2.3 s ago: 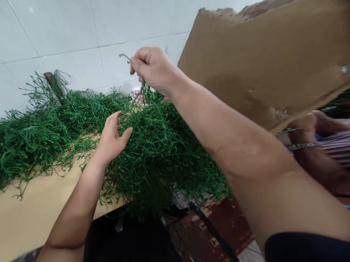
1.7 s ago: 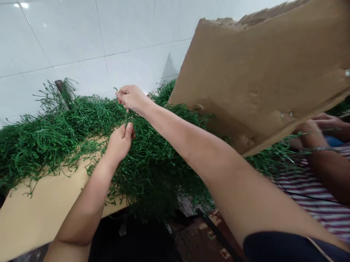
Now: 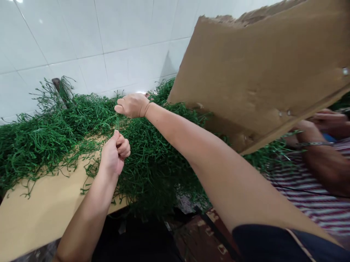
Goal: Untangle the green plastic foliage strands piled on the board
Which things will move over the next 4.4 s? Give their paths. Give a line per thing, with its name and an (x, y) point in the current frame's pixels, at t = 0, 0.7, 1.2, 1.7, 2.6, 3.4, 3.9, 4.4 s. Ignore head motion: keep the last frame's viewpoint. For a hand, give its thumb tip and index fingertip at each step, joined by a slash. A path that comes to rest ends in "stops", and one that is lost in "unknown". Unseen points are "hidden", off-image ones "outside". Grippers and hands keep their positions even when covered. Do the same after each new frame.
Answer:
long green plastic foliage strand: (118, 122) (121, 132) (120, 96) (118, 108) (99, 141) (94, 158) (92, 146) (94, 154)
left hand: (117, 128)/(117, 146) (120, 143)/(118, 160) (122, 153)/(124, 166) (114, 147)/(107, 140) (107, 160)/(110, 168) (95, 165)/(97, 175) (98, 169)/(102, 170) (96, 160)/(99, 170)
right hand: (119, 108)/(118, 110) (119, 117)/(121, 115) (124, 106)/(131, 107) (118, 128)/(127, 130) (93, 148)/(100, 153) (90, 155)/(100, 160) (88, 144)/(99, 150) (88, 145)/(100, 152)

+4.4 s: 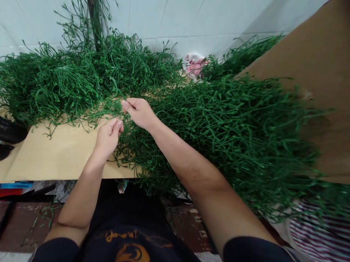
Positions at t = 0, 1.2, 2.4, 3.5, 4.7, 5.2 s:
long green plastic foliage strand: (121, 114) (147, 64) (154, 43) hidden hidden hidden
left hand: (122, 121)/(122, 133) (143, 142)/(140, 138) (135, 116)/(129, 122) (137, 132)/(135, 143) (130, 137)/(135, 131) (10, 158)/outside
right hand: (117, 99)/(127, 113) (141, 59)/(146, 86) (133, 67)/(142, 78) unknown

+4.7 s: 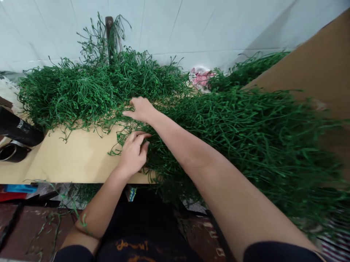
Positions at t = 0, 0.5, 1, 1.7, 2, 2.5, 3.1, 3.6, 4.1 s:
left hand: (146, 142)/(150, 137) (38, 157)/(26, 153) unknown
right hand: (123, 113)/(127, 107) (147, 88)/(145, 95) (154, 80)/(153, 88) (159, 96)/(160, 103) (164, 94)/(161, 104) (166, 89)/(165, 102) (218, 91)/(223, 86) (130, 111)/(133, 116) (161, 108)/(164, 115)

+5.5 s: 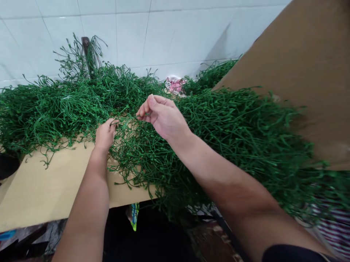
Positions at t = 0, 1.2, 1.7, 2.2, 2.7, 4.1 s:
left hand: (115, 123)/(119, 125) (96, 115)/(93, 115) (97, 115)/(92, 116) (96, 113)/(98, 116) (100, 118)/(105, 122) (117, 117)/(116, 123)
right hand: (147, 88)/(149, 110) (124, 155)/(120, 142) (144, 165)/(144, 159) (140, 160)/(141, 156) (143, 154)/(144, 153) (120, 118)/(124, 126)

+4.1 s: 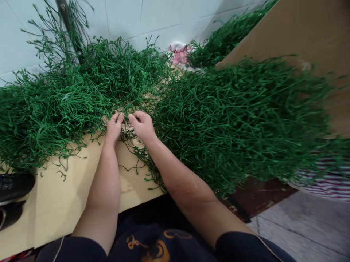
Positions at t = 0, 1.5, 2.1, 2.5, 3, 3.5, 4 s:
small green plastic foliage sprig: (126, 121) (131, 123) (132, 124) (125, 123) (128, 119) (136, 113) (129, 119)
left hand: (124, 112)/(122, 119) (130, 115)/(129, 121) (130, 112)/(128, 120) (124, 110)/(124, 116) (127, 108)/(123, 113) (135, 110)/(130, 115) (132, 104)/(125, 111)
right hand: (128, 115)/(134, 124) (141, 112)/(141, 120) (135, 126)/(139, 136) (129, 127)/(130, 123) (130, 116)/(133, 120) (142, 104)/(145, 109) (129, 130)/(133, 129)

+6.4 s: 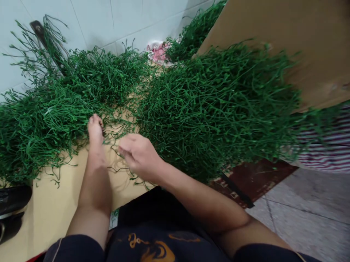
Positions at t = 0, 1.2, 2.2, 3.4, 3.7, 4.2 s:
small green plastic foliage sprig: hidden (126, 121) (127, 123) (118, 116) (122, 114) (119, 112)
right hand: (122, 140)/(130, 149) (134, 123)/(131, 128) (138, 127)/(135, 137) (117, 123)/(123, 122) (117, 120)/(128, 104) (124, 108)/(123, 107)

